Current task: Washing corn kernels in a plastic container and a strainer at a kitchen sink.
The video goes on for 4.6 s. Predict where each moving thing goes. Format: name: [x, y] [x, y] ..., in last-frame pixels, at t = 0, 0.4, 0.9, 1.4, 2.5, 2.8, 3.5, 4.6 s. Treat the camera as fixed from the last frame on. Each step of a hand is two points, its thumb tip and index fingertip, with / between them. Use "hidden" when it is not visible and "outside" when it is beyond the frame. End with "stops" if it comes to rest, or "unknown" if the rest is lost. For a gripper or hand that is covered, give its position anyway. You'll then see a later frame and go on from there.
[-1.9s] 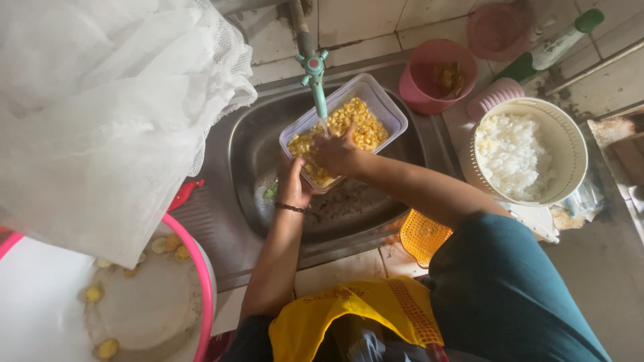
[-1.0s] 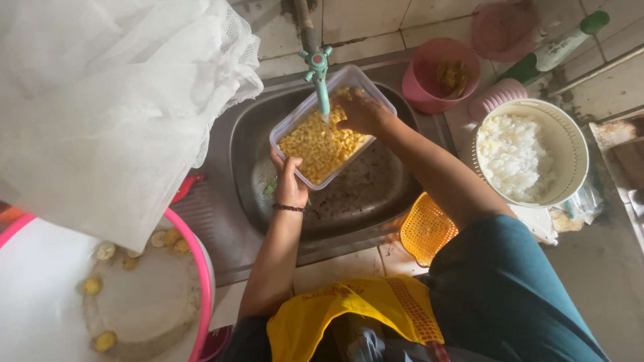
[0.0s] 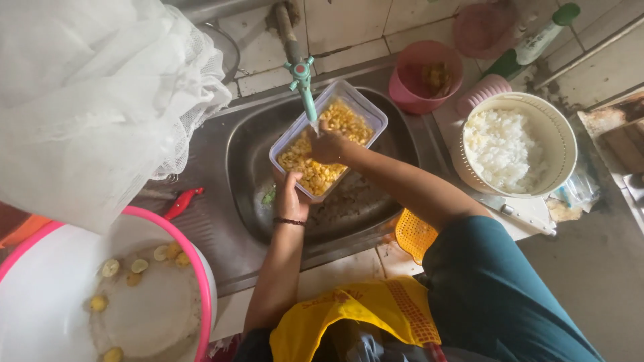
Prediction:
clear rectangular plastic container: [329, 140] [329, 143] [330, 143] [331, 148] [285, 150] [266, 162] [243, 182] [241, 181]
small orange plastic strainer: [415, 234] [415, 234] [415, 234] [415, 234] [420, 210] [359, 180] [312, 180] [306, 183]
yellow corn kernels: [324, 148] [324, 152] [327, 146] [328, 153] [287, 157] [263, 169] [264, 180] [280, 182]
left hand: [297, 172]/[284, 151] [299, 178]/[284, 156] [297, 177]/[281, 154] [293, 182]/[286, 162] [263, 191]/[238, 172] [239, 206]/[199, 180] [233, 224]/[153, 210] [245, 233]/[149, 237]
right hand: [310, 161]/[309, 132] [310, 167]/[308, 135] [310, 184]/[298, 160] [323, 183]/[311, 166] [448, 210]/[445, 196] [381, 166]/[382, 151] [330, 158]/[322, 155] [328, 160]/[317, 158]

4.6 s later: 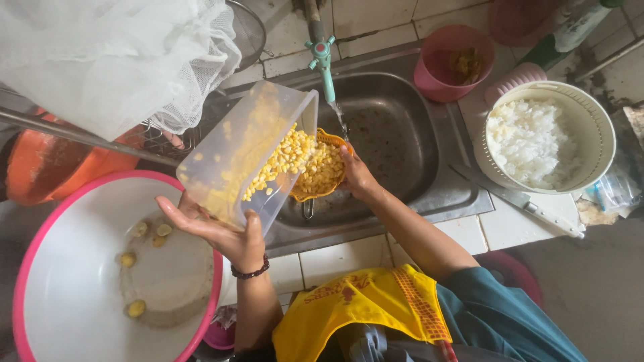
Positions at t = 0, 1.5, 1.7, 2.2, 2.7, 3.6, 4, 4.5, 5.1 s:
clear rectangular plastic container: [250, 156] [348, 170] [350, 168] [355, 154] [350, 120] [367, 114] [369, 121] [368, 121] [362, 119]
small orange plastic strainer: [320, 167] [375, 146] [382, 149] [449, 118] [444, 220] stops
yellow corn kernels: [292, 163] [351, 183] [347, 181] [356, 162] [351, 131] [369, 120] [373, 128] [370, 128] [351, 129]
left hand: [251, 207]/[162, 204] [316, 181]/[315, 169] [321, 180]/[329, 170] [318, 167]/[322, 157] [311, 144]/[309, 134] [347, 105]/[349, 103] [357, 97]/[356, 106] [319, 94]/[317, 94] [324, 140]/[313, 119]
right hand: [343, 146]/[333, 143] [394, 162]/[378, 144] [395, 165]/[381, 153] [496, 125]/[495, 106] [482, 205]/[504, 181] [413, 125]/[408, 106] [413, 131]/[413, 107] [419, 130]/[413, 105] [365, 130]/[366, 100]

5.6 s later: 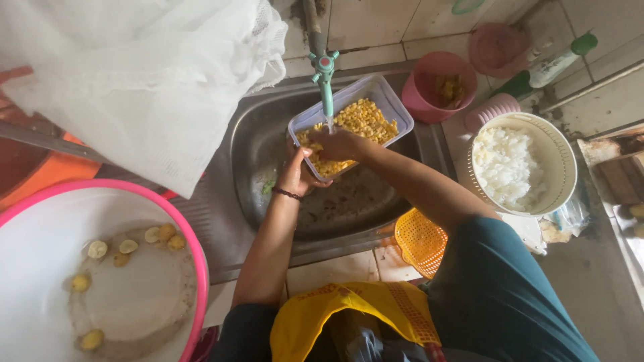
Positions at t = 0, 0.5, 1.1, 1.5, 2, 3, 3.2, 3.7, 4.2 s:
clear rectangular plastic container: [350, 127] [341, 131] [343, 134] [332, 131] [331, 132] [337, 129] [338, 128] [340, 137] [332, 134]
yellow corn kernels: [352, 131] [336, 138] [333, 151] [324, 149] [318, 146] [330, 142] [337, 134] [335, 147] [323, 150]
left hand: [307, 150]/[302, 133] [299, 157]/[294, 137] [304, 161]/[288, 139] [298, 160]/[278, 140] [295, 163]/[278, 141] [300, 162]/[296, 142] [300, 161]/[297, 143] [303, 172]/[298, 144] [298, 170]/[286, 144]
right hand: [323, 147]/[316, 132] [330, 154]/[323, 142] [322, 133]/[325, 129] [331, 137]/[338, 138] [332, 138]/[338, 143] [315, 165]/[305, 149] [318, 171]/[301, 156] [313, 156]/[316, 137] [332, 125]/[338, 116]

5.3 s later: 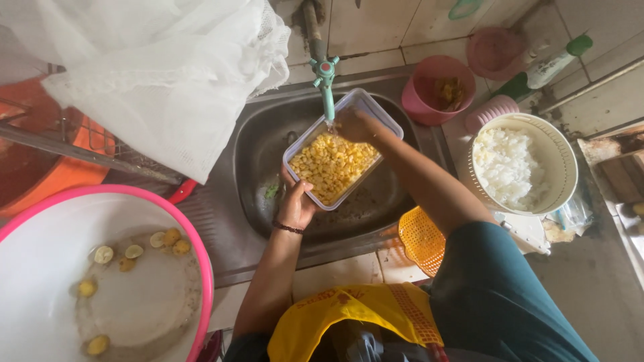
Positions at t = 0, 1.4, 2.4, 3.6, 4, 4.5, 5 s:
clear rectangular plastic container: [342, 149] [341, 140] [311, 155] [283, 174] [266, 181] [278, 171] [274, 169]
small orange plastic strainer: [423, 239] [423, 239] [423, 239] [389, 199] [332, 173] [327, 167] [320, 164]
yellow corn kernels: [332, 164] [339, 146] [310, 167] [280, 181] [269, 180] [299, 176] [280, 180]
left hand: [307, 185]/[292, 156] [302, 178]/[295, 151] [282, 195]/[282, 174] [254, 222]/[217, 186] [246, 222]/[190, 192] [282, 203]/[207, 177] [283, 212]/[212, 192]
right hand: [325, 143]/[331, 127] [327, 186]/[308, 172] [338, 147]/[327, 142] [413, 186]/[411, 175] [345, 166]/[342, 151] [342, 155]/[334, 146] [339, 152]/[325, 150]

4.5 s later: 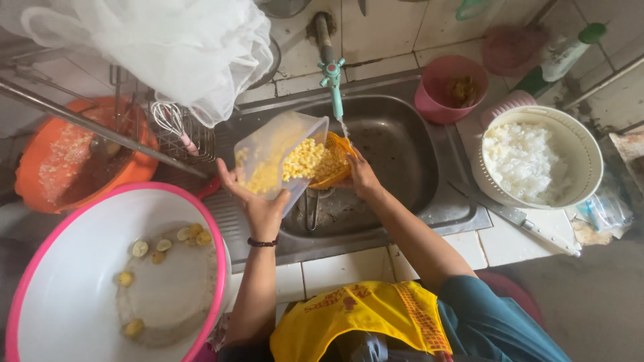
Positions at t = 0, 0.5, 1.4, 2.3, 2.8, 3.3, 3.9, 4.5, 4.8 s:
clear rectangular plastic container: [281, 159] [275, 155] [278, 150] [264, 160] [302, 173] [326, 176] [363, 273] [338, 208] [345, 165]
small orange plastic strainer: [332, 161] [328, 158] [319, 168] [328, 176] [436, 201] [462, 224] [448, 197] stops
yellow corn kernels: [300, 163] [283, 164] [286, 162] [315, 170] [434, 203] [456, 222] [438, 228] stops
left hand: [285, 189]/[218, 162] [285, 196]/[219, 172] [293, 199]/[226, 178] [240, 197]/[184, 177] [261, 203]/[276, 195] [280, 202]/[284, 194] [268, 278]/[284, 261] [277, 240]/[277, 211] [310, 188]/[292, 170]
right hand: [348, 151]/[342, 144] [346, 148]/[334, 148] [328, 154]/[318, 153] [354, 164]/[342, 165] [474, 200]/[460, 196] [497, 228]/[507, 222] [512, 337]/[503, 245] [417, 202]/[408, 163] [371, 148]/[370, 142]

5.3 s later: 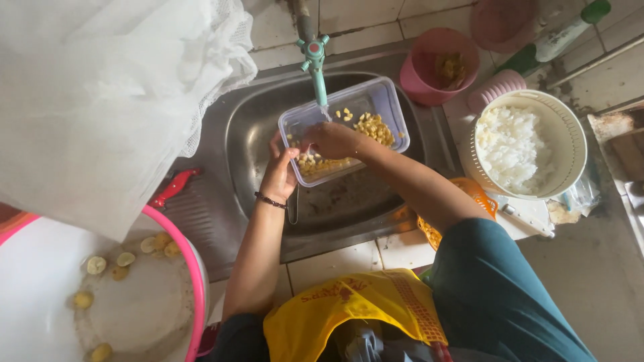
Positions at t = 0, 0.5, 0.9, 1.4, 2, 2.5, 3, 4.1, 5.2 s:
clear rectangular plastic container: [343, 131] [333, 126] [328, 129] [309, 142] [325, 117] [323, 90] [270, 142] [265, 141] [306, 114]
small orange plastic strainer: [458, 209] [458, 209] [458, 209] [458, 209] [458, 209] [459, 200] [383, 168] [315, 146] [555, 113]
yellow corn kernels: [430, 231] [430, 231] [430, 231] [430, 231] [430, 231] [445, 198] [378, 165] [306, 145] [528, 114]
left hand: [295, 152]/[283, 130] [283, 147]/[269, 125] [282, 152]/[265, 129] [273, 160]/[250, 138] [290, 143]/[267, 129] [301, 129]/[268, 112] [251, 180]/[199, 155] [282, 197]/[221, 173] [268, 148]/[254, 140]
right hand: [307, 141]/[297, 134] [293, 165]/[287, 151] [300, 165]/[298, 161] [332, 133]/[328, 128] [460, 188]/[478, 178] [479, 211]/[477, 197] [406, 162]/[395, 154] [324, 138]/[312, 135] [562, 142]/[552, 125]

